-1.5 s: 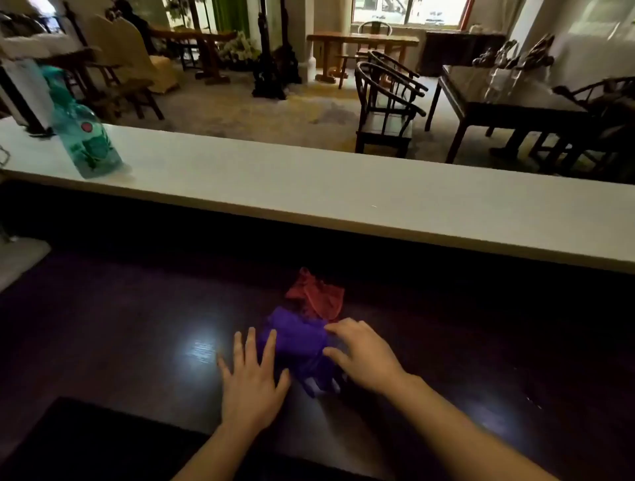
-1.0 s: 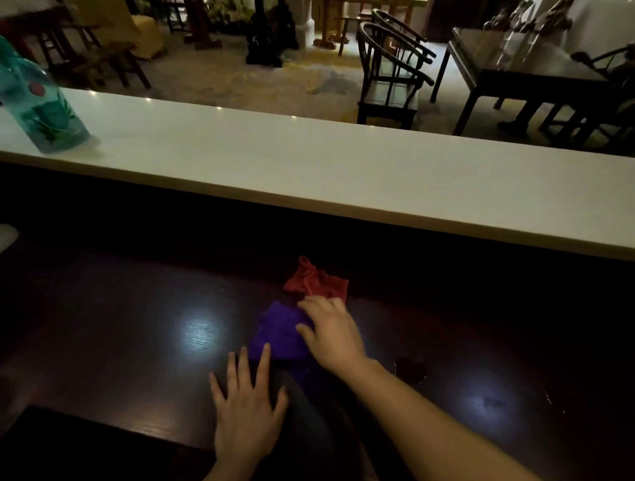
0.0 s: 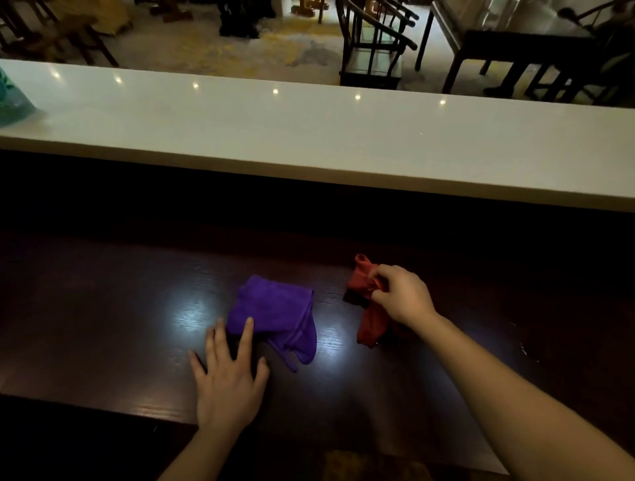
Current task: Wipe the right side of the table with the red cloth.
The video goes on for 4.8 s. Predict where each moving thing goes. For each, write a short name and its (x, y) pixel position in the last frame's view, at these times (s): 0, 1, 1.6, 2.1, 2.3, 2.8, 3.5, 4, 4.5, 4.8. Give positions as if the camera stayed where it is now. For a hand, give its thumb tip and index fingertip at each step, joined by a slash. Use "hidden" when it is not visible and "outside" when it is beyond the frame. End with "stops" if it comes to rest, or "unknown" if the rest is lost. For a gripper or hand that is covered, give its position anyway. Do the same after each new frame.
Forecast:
red cloth: (370, 298) (420, 367) (417, 357) (402, 368) (421, 306) (403, 341) (415, 310) (432, 338) (408, 377) (454, 360)
left hand: (264, 360)/(247, 320) (325, 354)/(313, 319) (324, 355)/(312, 320) (324, 352)/(311, 319) (323, 352)/(311, 319) (323, 352)/(312, 319) (323, 352)/(312, 318) (319, 352)/(311, 321) (315, 353)/(309, 324) (320, 354)/(311, 324)
right hand: (374, 294)/(371, 279) (405, 381)/(405, 345) (403, 365)/(402, 333) (390, 380)/(382, 350) (410, 302)/(413, 281) (393, 346)/(393, 319) (392, 301)/(402, 283) (414, 338)/(420, 314) (403, 377)/(402, 359) (461, 334)/(467, 316)

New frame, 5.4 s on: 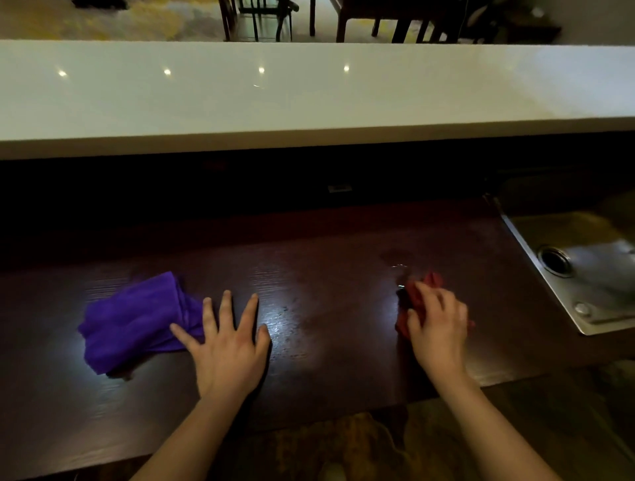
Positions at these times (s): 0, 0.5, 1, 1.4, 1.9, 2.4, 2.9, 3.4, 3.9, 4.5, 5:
red cloth: (425, 305) (429, 281) (423, 288) (350, 288) (357, 256) (358, 287) (359, 276) (276, 306) (273, 286) (261, 306) (263, 248)
left hand: (264, 330)/(254, 300) (264, 326)/(253, 299) (262, 326)/(253, 300) (262, 328)/(253, 302) (263, 328)/(254, 304) (262, 327)/(254, 302) (262, 329)/(254, 304) (259, 329)/(254, 303) (256, 327)/(242, 302) (253, 324)/(238, 298) (238, 342)/(222, 305)
right hand: (412, 314)/(419, 286) (416, 282)/(420, 263) (412, 296)/(408, 278) (338, 301)/(331, 282) (339, 261)/(338, 245) (356, 270)/(351, 257) (332, 318)/(333, 285) (278, 336)/(266, 313) (276, 312)/(266, 286) (263, 333)/(250, 305) (257, 262)/(256, 238)

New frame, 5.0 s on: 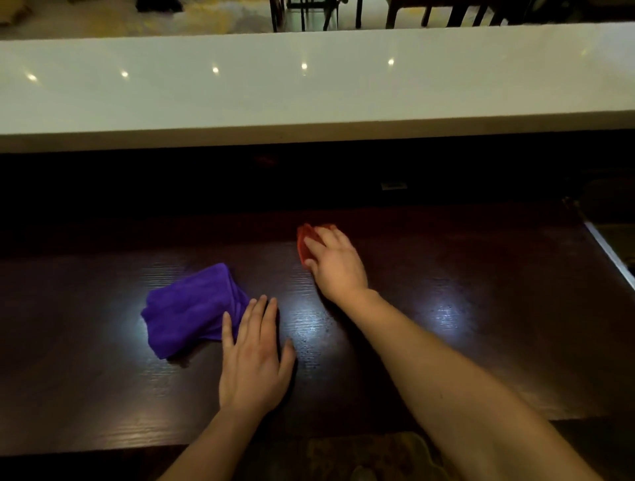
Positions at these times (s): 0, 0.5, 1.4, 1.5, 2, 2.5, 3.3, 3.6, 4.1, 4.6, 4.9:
red cloth: (314, 245) (401, 263) (503, 292) (514, 278) (470, 242) (425, 256) (337, 257) (327, 298) (274, 335) (256, 343) (289, 320)
purple cloth: (192, 309) (192, 309) (192, 309) (192, 309) (192, 309) (192, 309) (192, 309) (192, 309) (192, 309) (192, 309) (164, 310)
left hand: (287, 341)/(272, 301) (294, 345)/(284, 305) (357, 327)/(344, 292) (358, 328)/(344, 294) (355, 327)/(344, 297) (353, 328)/(345, 297) (269, 375)/(266, 338) (266, 372)/(256, 335) (253, 376)/(235, 328) (245, 378)/(235, 329) (154, 389)/(158, 366)
right hand: (306, 260)/(306, 235) (396, 280)/(401, 257) (505, 310)/(509, 288) (510, 293)/(519, 275) (468, 253)/(474, 235) (430, 273)/(429, 252) (334, 275)/(333, 249) (334, 324)/(327, 300) (285, 363)/(270, 343) (260, 383)/(236, 356) (285, 354)/(279, 325)

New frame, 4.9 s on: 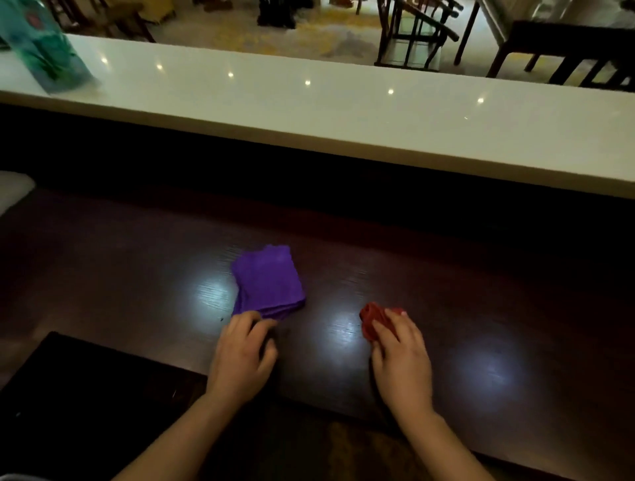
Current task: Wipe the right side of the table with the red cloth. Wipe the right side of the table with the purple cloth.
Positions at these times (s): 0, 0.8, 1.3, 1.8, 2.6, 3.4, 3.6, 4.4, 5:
red cloth: (379, 321) (267, 327) (245, 335) (261, 313) (261, 313) (263, 291) (253, 286) (255, 291) (255, 291)
purple cloth: (268, 283) (264, 265) (264, 265) (251, 249) (305, 251) (343, 275) (347, 280) (410, 341) (375, 343)
left hand: (271, 343)/(272, 327) (207, 325)/(203, 302) (197, 330)/(201, 299) (218, 318)/(211, 295) (218, 321)/(211, 299) (280, 304)/(273, 265) (278, 300)/(263, 260) (313, 339)/(310, 303) (315, 339)/(313, 306)
right hand: (375, 349)/(375, 323) (268, 358)/(254, 333) (256, 348)/(234, 335) (252, 282)/(253, 271) (305, 267)/(304, 246) (318, 279)/(328, 255) (324, 287)/(330, 261) (395, 361)/(395, 328) (355, 355)/(360, 325)

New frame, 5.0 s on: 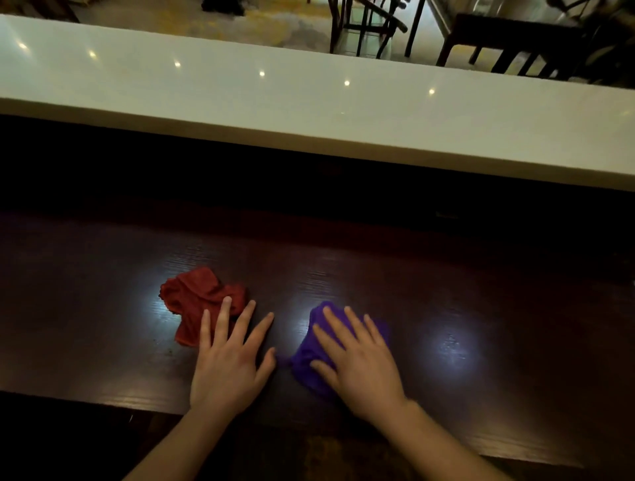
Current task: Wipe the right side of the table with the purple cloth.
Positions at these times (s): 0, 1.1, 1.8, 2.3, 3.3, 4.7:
purple cloth: (335, 347) (305, 323) (400, 345) (396, 360) (407, 357) (492, 299)
left hand: (271, 351)/(267, 316) (263, 350)/(259, 321) (281, 347)/(270, 317) (330, 332)/(317, 302) stops
right hand: (314, 365)/(318, 330) (278, 344)/(279, 315) (383, 357)/(385, 329) (375, 375)/(376, 342) (383, 374)/(384, 340) (469, 305)/(479, 285)

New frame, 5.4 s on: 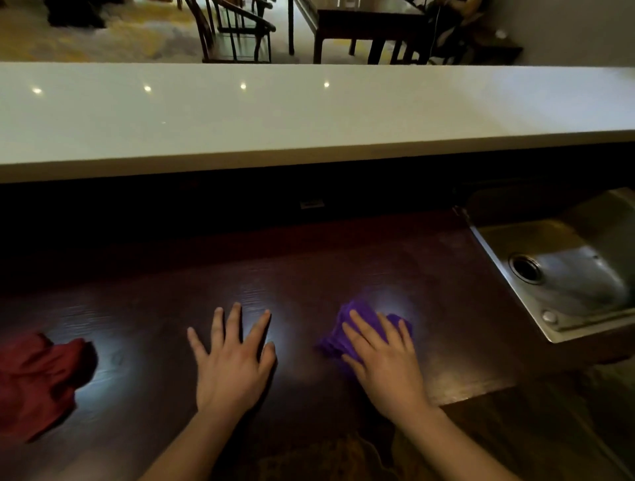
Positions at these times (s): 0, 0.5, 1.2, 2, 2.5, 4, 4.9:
purple cloth: (364, 335) (366, 330) (331, 269) (390, 266) (433, 299) (161, 387) (149, 351)
left hand: (270, 342)/(265, 307) (271, 340)/(264, 307) (271, 343)/(265, 313) (271, 342)/(264, 312) (264, 341)/(260, 312) (114, 423)/(103, 380) (30, 457)/(23, 435)
right hand: (346, 358)/(347, 328) (346, 349)/(348, 320) (315, 283)/(315, 262) (379, 278)/(386, 260) (423, 310)/(430, 291) (141, 427)/(133, 401) (130, 371)/(137, 344)

